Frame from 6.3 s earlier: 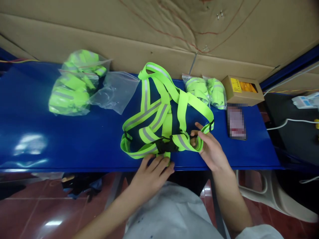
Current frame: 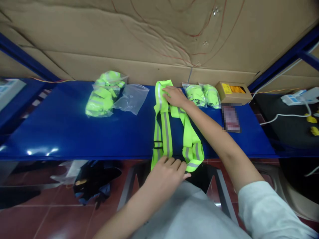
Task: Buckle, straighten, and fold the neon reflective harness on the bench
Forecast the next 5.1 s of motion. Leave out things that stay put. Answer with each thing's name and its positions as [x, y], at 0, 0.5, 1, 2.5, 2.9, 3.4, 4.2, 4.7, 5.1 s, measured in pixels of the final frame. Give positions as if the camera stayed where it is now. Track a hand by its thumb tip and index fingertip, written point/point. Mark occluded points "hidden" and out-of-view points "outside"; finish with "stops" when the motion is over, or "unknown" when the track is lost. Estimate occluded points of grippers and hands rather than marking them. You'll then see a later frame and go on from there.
neon yellow reflective harness: [172, 126] [170, 125] [170, 113] [173, 116] [171, 117] [172, 119] [172, 117] [173, 118] [173, 114]
left hand: [187, 174]/[181, 171] [187, 169]/[184, 164] [181, 158]/[185, 150] [164, 143]/[161, 133] [155, 142]/[156, 134] [161, 142]/[164, 138] [172, 160]/[171, 149] [167, 157]/[172, 151] [169, 141]/[167, 141]
right hand: [164, 95]/[162, 90] [190, 130]/[172, 130] unknown

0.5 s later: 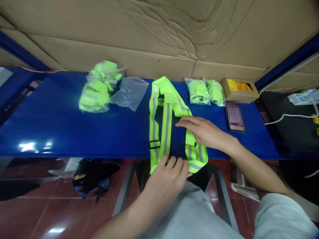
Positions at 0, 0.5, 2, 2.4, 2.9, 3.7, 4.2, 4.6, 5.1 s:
neon yellow reflective harness: [170, 123] [172, 110] [174, 113] [172, 115] [173, 116] [173, 114] [174, 115] [175, 111] [175, 111]
left hand: [188, 171]/[184, 165] [182, 159]/[186, 150] [164, 142]/[161, 131] [154, 140]/[155, 132] [160, 141]/[164, 136] [171, 160]/[171, 148] [166, 156]/[172, 151] [170, 140]/[167, 140] [171, 139]/[167, 132]

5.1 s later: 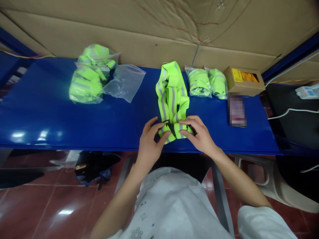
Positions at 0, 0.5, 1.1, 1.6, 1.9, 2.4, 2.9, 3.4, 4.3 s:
neon yellow reflective harness: [173, 103] [175, 101] [178, 105] [177, 104] [181, 106] [180, 105] [180, 109] [180, 110] [181, 113]
left hand: [168, 132]/[165, 126] [172, 138]/[170, 127] [171, 141]/[165, 116] [167, 135]/[168, 120] [171, 128]/[170, 118] [173, 127]/[175, 124] [176, 130]/[175, 126] [174, 118]/[173, 112] [177, 130]/[172, 117]
right hand: [181, 131]/[178, 123] [183, 128]/[181, 122] [183, 142]/[177, 128] [182, 136]/[179, 126] [188, 121]/[189, 126] [185, 122]/[183, 119] [185, 133]/[186, 124] [184, 116]/[188, 120] [185, 119]/[179, 116]

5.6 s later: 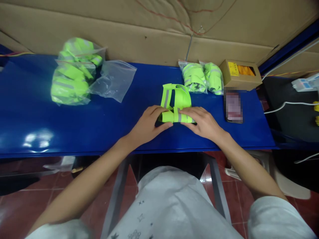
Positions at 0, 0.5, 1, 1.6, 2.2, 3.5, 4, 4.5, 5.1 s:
neon yellow reflective harness: [177, 106] [175, 109] [174, 108] [174, 108] [172, 113] [175, 114] [176, 118] [171, 108] [172, 100]
left hand: [172, 125]/[169, 112] [168, 131]/[169, 109] [158, 124]/[165, 111] [169, 133]/[162, 109] [156, 131]/[160, 118] [169, 122]/[166, 120] [170, 131]/[161, 104] [164, 124]/[168, 96] [173, 114]/[174, 99]
right hand: [182, 123]/[178, 113] [183, 127]/[177, 119] [183, 128]/[179, 119] [182, 124]/[176, 116] [183, 130]/[178, 122] [179, 115]/[179, 113] [179, 116]/[178, 114] [186, 116]/[175, 109] [184, 109]/[172, 106]

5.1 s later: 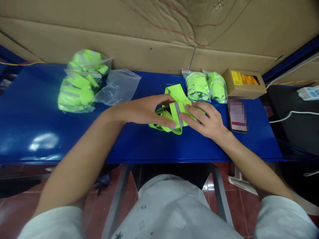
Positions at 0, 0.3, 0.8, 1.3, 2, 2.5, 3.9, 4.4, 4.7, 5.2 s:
neon yellow reflective harness: [176, 110] [180, 104] [172, 124] [169, 117] [167, 123] [165, 127] [163, 129] [165, 127] [165, 130] [163, 126]
left hand: [177, 126]/[178, 110] [173, 117]/[177, 108] [164, 147]/[173, 151] [171, 161]/[179, 152] [169, 155]/[178, 151] [165, 163]/[176, 155] [157, 174]/[173, 157] [160, 162]/[167, 150] [157, 169]/[168, 159] [153, 172]/[166, 160]
right hand: [187, 119]/[176, 116] [186, 116]/[186, 97] [180, 111]/[176, 102] [171, 96]/[170, 89] [176, 97]/[170, 90] [158, 112]/[155, 102] [162, 109]/[159, 100] [162, 108]/[160, 100] [169, 88]/[167, 88] [156, 85]/[160, 79]

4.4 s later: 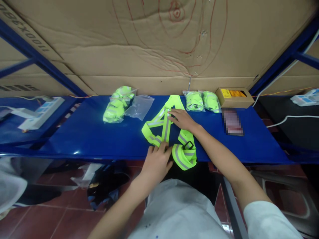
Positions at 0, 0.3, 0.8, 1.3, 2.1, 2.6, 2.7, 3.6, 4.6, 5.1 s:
neon yellow reflective harness: [170, 131] [170, 133] [169, 132] [169, 134] [168, 129] [165, 126] [164, 126] [166, 123] [169, 121] [168, 124]
left hand: [167, 159]/[172, 150] [164, 165]/[173, 156] [161, 166]/[171, 157] [162, 175]/[171, 165] [164, 165]/[172, 156] [163, 162]/[170, 153] [163, 160]/[170, 151] [165, 154]/[166, 145] [180, 159]/[184, 153] [167, 162]/[175, 157]
right hand: [168, 118]/[166, 113] [172, 103]/[172, 104] [164, 103]/[167, 99] [168, 97]/[169, 94] [160, 121]/[157, 114] [160, 106]/[160, 106] [161, 105]/[160, 105] [158, 113]/[155, 112] [182, 122]/[176, 119] [191, 137]/[186, 123]

